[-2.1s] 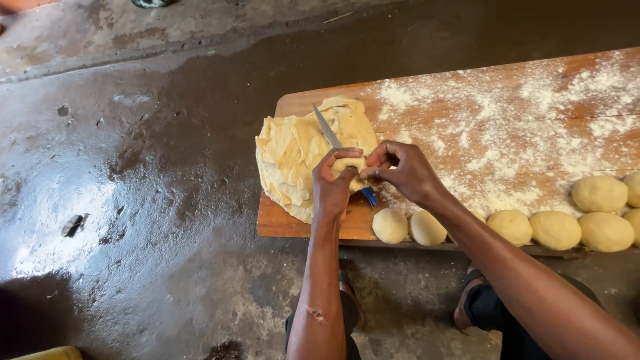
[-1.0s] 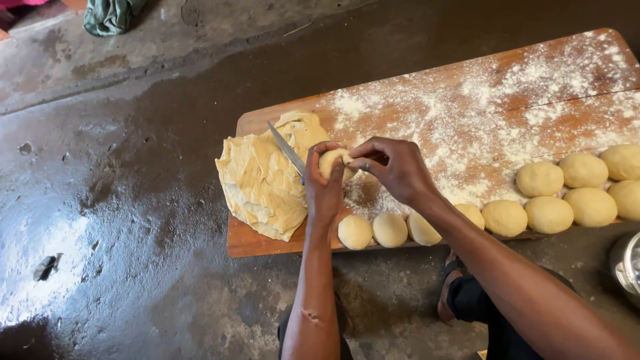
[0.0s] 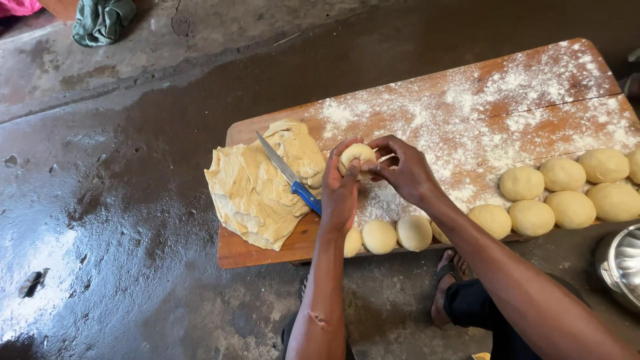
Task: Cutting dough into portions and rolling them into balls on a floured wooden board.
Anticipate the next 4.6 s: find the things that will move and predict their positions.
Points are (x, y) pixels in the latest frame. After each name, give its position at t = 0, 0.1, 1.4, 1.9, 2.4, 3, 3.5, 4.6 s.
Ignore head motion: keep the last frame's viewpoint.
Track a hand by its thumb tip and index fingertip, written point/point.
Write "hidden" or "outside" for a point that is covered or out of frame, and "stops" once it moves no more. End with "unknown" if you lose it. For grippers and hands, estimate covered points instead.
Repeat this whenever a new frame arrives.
blue-handled knife: (290, 177) (290, 177) (290, 177) (290, 177) (290, 177) (322, 128) (301, 136) (261, 244)
dough ball: (357, 160) (362, 157) (477, 186) (483, 188) stops
left hand: (357, 163)/(352, 141) (359, 158)/(355, 135) (468, 187)/(462, 170) (477, 190)/(466, 168) (316, 200)/(314, 196) (313, 206)/(298, 175) (304, 192)/(288, 164) (232, 210)/(213, 199)
right hand: (368, 170)/(370, 147) (367, 167)/(370, 148) (364, 181)/(359, 167) (379, 165)/(377, 157) (331, 190)/(331, 183) (325, 164)/(332, 160) (303, 164)/(306, 167) (276, 257)/(286, 246)

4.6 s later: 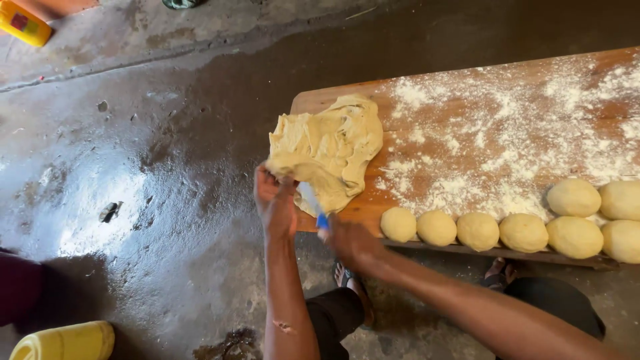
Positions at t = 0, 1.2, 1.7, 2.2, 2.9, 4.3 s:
blue-handled knife: (317, 210) (377, 138) stops
dough ball: (285, 167) (334, 168) (340, 162) (357, 163) (342, 160) (354, 158)
left hand: (292, 174)/(275, 160) (332, 168)/(323, 133) (347, 164)/(342, 153) (364, 164)/(359, 150) (345, 154)/(334, 141) (357, 155)/(354, 136)
right hand: (327, 226)/(337, 217) (340, 183)/(344, 152) (350, 177)/(350, 158) (366, 169)/(371, 152) (356, 164)/(354, 146) (368, 160)/(371, 148)

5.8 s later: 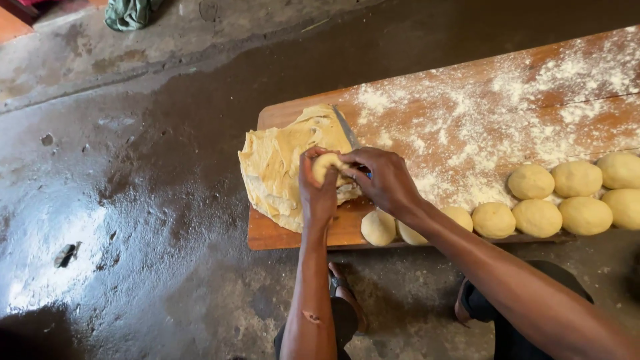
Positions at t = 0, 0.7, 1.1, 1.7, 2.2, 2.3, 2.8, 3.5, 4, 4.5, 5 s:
dough ball: (329, 167) (338, 163) (340, 167) (341, 161) (350, 157) (353, 155) (363, 145) (421, 139) (473, 181) (493, 186) (489, 184)
left hand: (333, 167)/(325, 152) (341, 164)/(336, 142) (341, 164)/(338, 148) (342, 164)/(338, 145) (353, 158)/(345, 138) (365, 159)/(348, 137) (324, 143)/(345, 132) (426, 154)/(404, 130) (466, 190)/(458, 168) (490, 195)/(480, 170) (373, 174)/(374, 164)
right hand: (344, 171)/(342, 161) (349, 171)/(352, 150) (353, 167)/(358, 154) (356, 171)/(357, 155) (359, 167)/(362, 149) (360, 163)/(367, 143) (368, 165)/(377, 139) (422, 142)/(430, 128) (511, 103)/(516, 93) (515, 100)/(512, 101) (392, 162)/(392, 154)

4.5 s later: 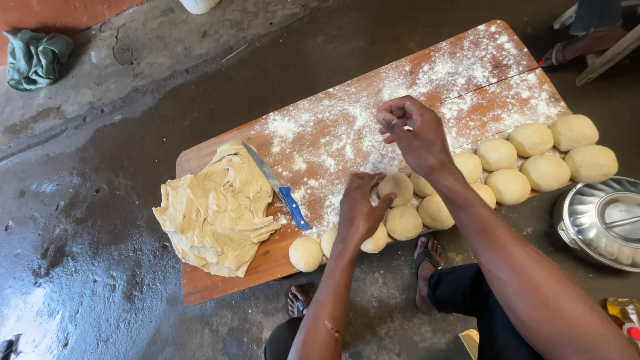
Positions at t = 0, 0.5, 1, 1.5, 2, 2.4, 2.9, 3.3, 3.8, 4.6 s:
blue-handled knife: (278, 187) (278, 187) (271, 146) (232, 158) (233, 208) (241, 205) (206, 271) (241, 182) (264, 166) (264, 166)
dough ball: hidden hidden hidden hidden hidden hidden (167, 227) (210, 219) (262, 187) (278, 175)
left hand: (393, 198)/(383, 176) (283, 203)/(282, 193) (248, 201)/(227, 176) (254, 192)/(232, 178) (224, 210)/(209, 205) (241, 226)/(215, 200) (167, 226)/(148, 216) (171, 214)/(200, 235) (267, 187)/(258, 171) (287, 168)/(278, 156)
right hand: (379, 114)/(381, 113) (301, 187)/(301, 179) (270, 168)/(280, 164) (235, 178)/(235, 178) (254, 251)/(256, 218) (254, 220)/(268, 226) (231, 292)/(238, 276) (236, 205)/(240, 212) (271, 189)/(271, 169) (285, 180)/(282, 159)

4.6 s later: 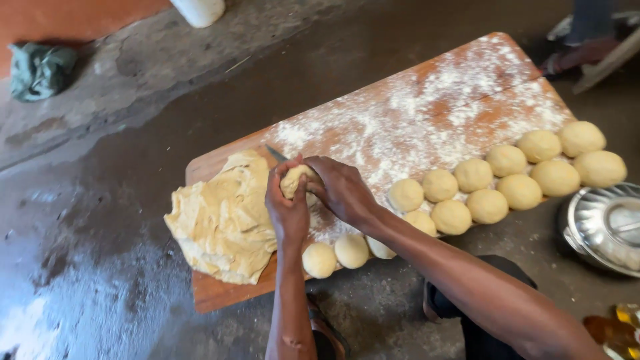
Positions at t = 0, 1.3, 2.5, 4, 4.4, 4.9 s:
dough ball: (297, 182) (228, 206) (275, 193) (258, 196) (270, 193) (271, 197)
left hand: (306, 175)/(297, 163) (228, 204)/(203, 194) (276, 201)/(273, 182) (263, 195)/(248, 182) (272, 188)/(258, 178) (275, 191)/(261, 183)
right hand: (303, 187)/(300, 167) (259, 209)/(255, 191) (276, 204)/(275, 170) (275, 199)/(274, 188) (275, 197)/(279, 179) (277, 196)/(279, 187)

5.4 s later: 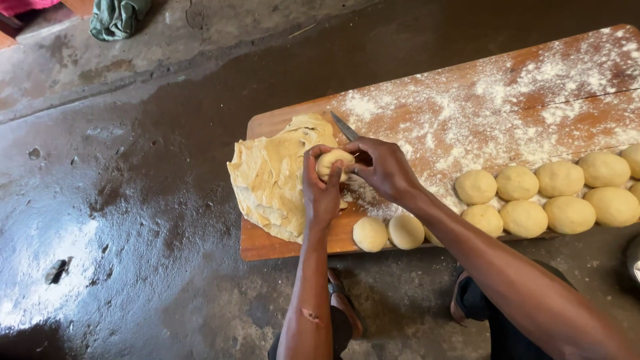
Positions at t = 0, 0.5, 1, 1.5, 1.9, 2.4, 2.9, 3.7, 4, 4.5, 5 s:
blue-handled knife: (356, 139) (356, 139) (356, 139) (356, 139) (356, 139) (364, 148) (409, 100) (404, 84) (380, 99) (336, 111) (338, 124)
dough ball: (335, 165) (333, 162) (338, 155) (329, 163) (351, 159) (346, 175) (416, 189) (438, 193) stops
left hand: (346, 161)/(335, 150) (336, 159)/(331, 144) (336, 158)/(331, 137) (295, 152)/(321, 143) (333, 152)/(346, 140) (344, 177)/(334, 163) (416, 189)/(406, 173) (430, 194)/(422, 171) (319, 171)/(320, 162) (329, 171)/(294, 133) (320, 166)/(308, 152)
right hand: (345, 166)/(345, 151) (345, 169)/(349, 149) (348, 162)/(349, 144) (331, 172)/(338, 144) (353, 168)/(357, 141) (372, 168)/(377, 147) (421, 121)/(421, 109) (407, 109)/(418, 96) (375, 132)/(374, 129) (324, 134)/(322, 133) (338, 148)/(344, 145)

